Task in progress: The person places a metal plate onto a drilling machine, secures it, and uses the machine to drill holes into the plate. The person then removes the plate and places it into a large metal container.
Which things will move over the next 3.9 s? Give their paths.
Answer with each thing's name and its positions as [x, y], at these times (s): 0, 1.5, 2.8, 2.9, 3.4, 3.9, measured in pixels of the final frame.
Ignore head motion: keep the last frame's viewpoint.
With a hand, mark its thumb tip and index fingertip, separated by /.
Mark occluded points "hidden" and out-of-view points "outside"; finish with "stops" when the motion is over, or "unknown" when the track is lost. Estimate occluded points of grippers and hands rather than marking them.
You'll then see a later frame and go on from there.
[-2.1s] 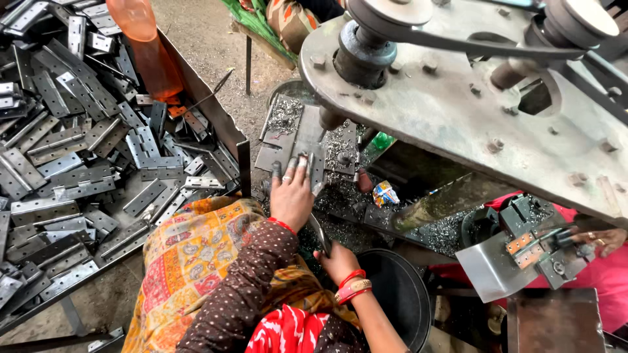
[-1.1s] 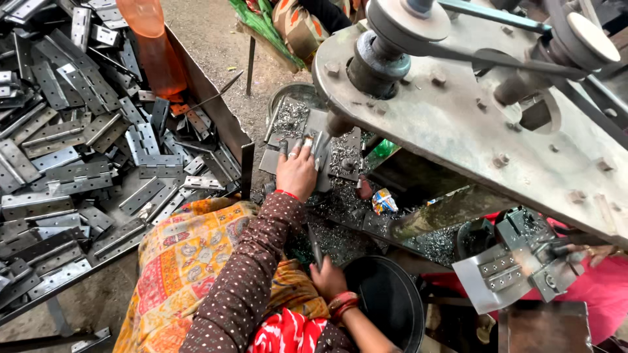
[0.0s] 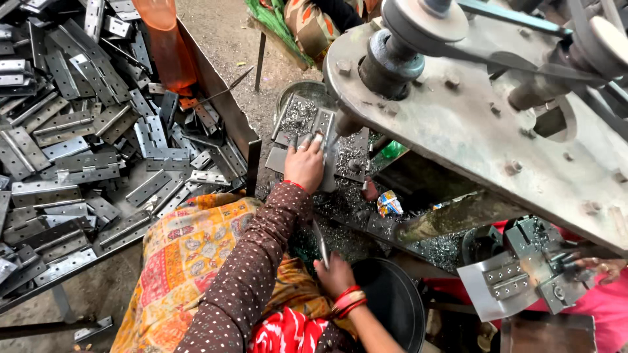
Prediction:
steel hinge plate: hidden [83, 217] [316, 174] [318, 173] [320, 154] [321, 152]
left hand: [318, 159]/[319, 151] [82, 226]/[84, 213] [318, 200]/[307, 177] [316, 200]/[312, 181] [314, 174]/[313, 162] [317, 174]/[316, 161]

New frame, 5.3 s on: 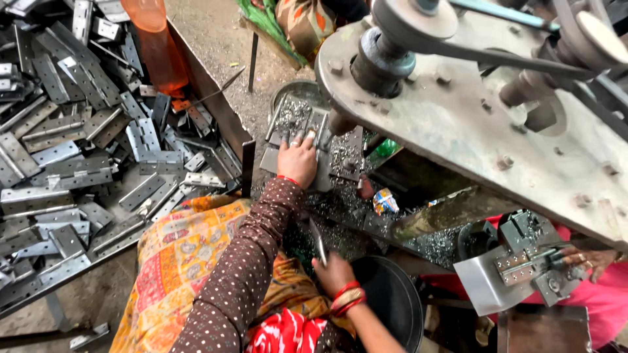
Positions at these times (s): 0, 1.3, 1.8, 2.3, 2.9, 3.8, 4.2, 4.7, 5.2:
steel hinge plate: [313, 128] [303, 160] [309, 155] [310, 152] [312, 149] [316, 139] [313, 127] [322, 125] [322, 125]
metal drill press lever: [319, 244] [317, 241] [319, 242] [323, 237] [321, 242] [315, 252] [323, 244] [331, 243] [336, 239]
left hand: [312, 157]/[311, 154] [308, 177]/[304, 156] [311, 176]/[308, 161] [310, 174]/[307, 164] [307, 170]/[306, 160] [312, 162]/[310, 155] [312, 160]/[312, 155] [268, 176]/[268, 167] [71, 222]/[53, 209]
right hand: [314, 261]/[326, 262] [310, 258]/[326, 257] [313, 258]/[326, 259] [316, 254]/[332, 255] [316, 261]/[330, 262] [310, 264]/[321, 264] [318, 262]/[332, 262] [321, 258]/[336, 259] [329, 259]/[339, 263]

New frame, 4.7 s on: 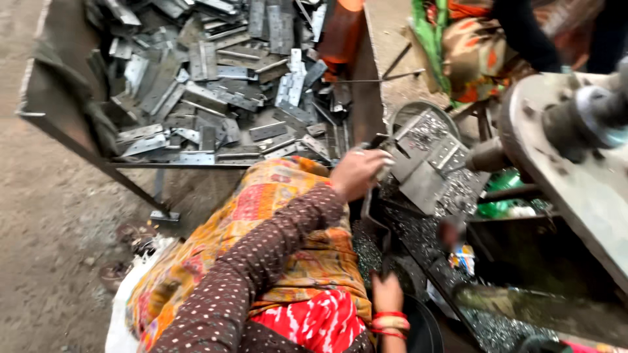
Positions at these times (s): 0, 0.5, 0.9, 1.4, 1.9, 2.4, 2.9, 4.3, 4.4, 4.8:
steel hinge plate: hidden hidden [198, 105] [204, 118] [377, 160] [428, 189] [425, 178] [433, 169] [433, 167] [433, 161]
metal drill press lever: [385, 263] [393, 262] [396, 261] [391, 258] [391, 262] [384, 257] [385, 256] [375, 257] [369, 257] [382, 254]
left hand: [379, 173]/[384, 166] [208, 128]/[202, 112] [203, 125]/[214, 106] [218, 129]/[222, 127] [367, 138]/[381, 115] [415, 208]/[416, 182] [417, 190]/[416, 180] [419, 184]/[419, 177] stops
right hand: [369, 270]/[380, 279] [378, 275]/[385, 284] [381, 276]/[387, 285] [378, 272]/[384, 281] [378, 273]/[387, 281] [371, 270]/[383, 278] [372, 268]/[383, 277] [365, 268]/[376, 273] [361, 266]/[369, 272] [368, 269]/[378, 277]

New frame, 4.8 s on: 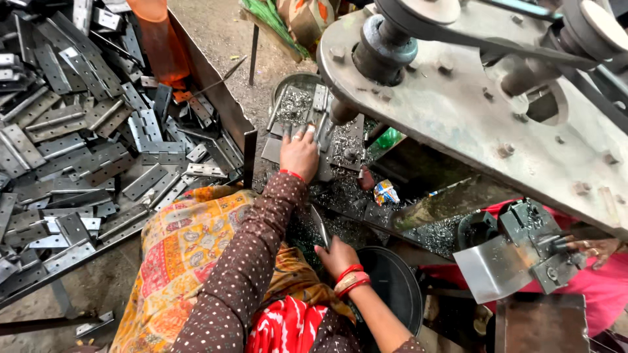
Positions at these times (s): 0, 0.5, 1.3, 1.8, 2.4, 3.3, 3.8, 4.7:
steel hinge plate: [316, 127] [316, 129] [314, 171] [312, 150] [313, 148] [318, 134] [318, 126] [316, 134]
left hand: [313, 150]/[311, 147] [312, 149]/[312, 145] [314, 193]/[315, 178] [331, 168]/[331, 158] [314, 170]/[310, 156] [315, 153]/[314, 144] [315, 146]/[314, 140] [309, 158]/[309, 152]

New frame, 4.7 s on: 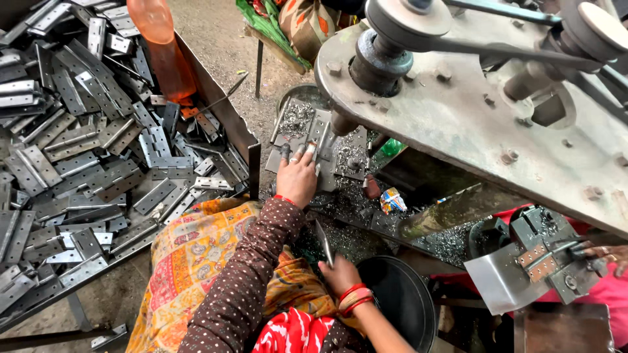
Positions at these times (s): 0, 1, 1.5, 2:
steel hinge plate: [316, 147] [318, 131] [321, 135] [321, 135]
metal drill press lever: [325, 244] [323, 251] [341, 239] [343, 243]
left hand: [311, 171]/[311, 165] [317, 161]/[315, 161] [218, 192]/[218, 178] [128, 197]/[120, 187]
right hand: [320, 261]/[333, 264] [320, 263]/[330, 263] [337, 260]/[351, 263] [338, 262]/[350, 266]

